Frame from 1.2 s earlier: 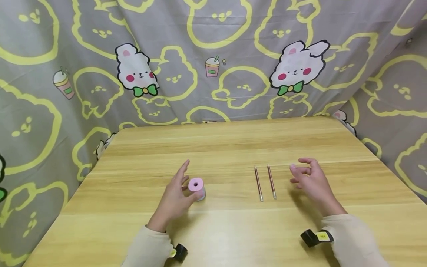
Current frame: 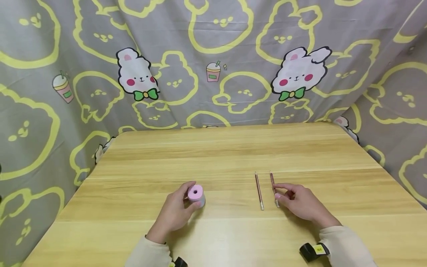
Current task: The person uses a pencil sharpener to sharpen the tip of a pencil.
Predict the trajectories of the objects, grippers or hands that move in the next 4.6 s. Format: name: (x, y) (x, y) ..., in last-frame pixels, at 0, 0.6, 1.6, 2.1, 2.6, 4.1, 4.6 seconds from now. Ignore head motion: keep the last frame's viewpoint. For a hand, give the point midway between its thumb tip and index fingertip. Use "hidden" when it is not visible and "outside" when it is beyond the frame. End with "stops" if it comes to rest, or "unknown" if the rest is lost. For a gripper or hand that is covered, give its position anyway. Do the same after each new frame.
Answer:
blue pencil sharpener with pink lid: (196, 196) (196, 196) (194, 196) (197, 199) (203, 200) (218, 204) (222, 205)
red striped pencil: (274, 189) (285, 189) (294, 183) (287, 183) (277, 188) (257, 199) (254, 200)
left hand: (198, 194) (198, 193) (196, 196) (199, 200) (209, 202) (222, 206) (226, 207)
right hand: (274, 194) (283, 198) (300, 189) (294, 189) (284, 194) (266, 203) (263, 204)

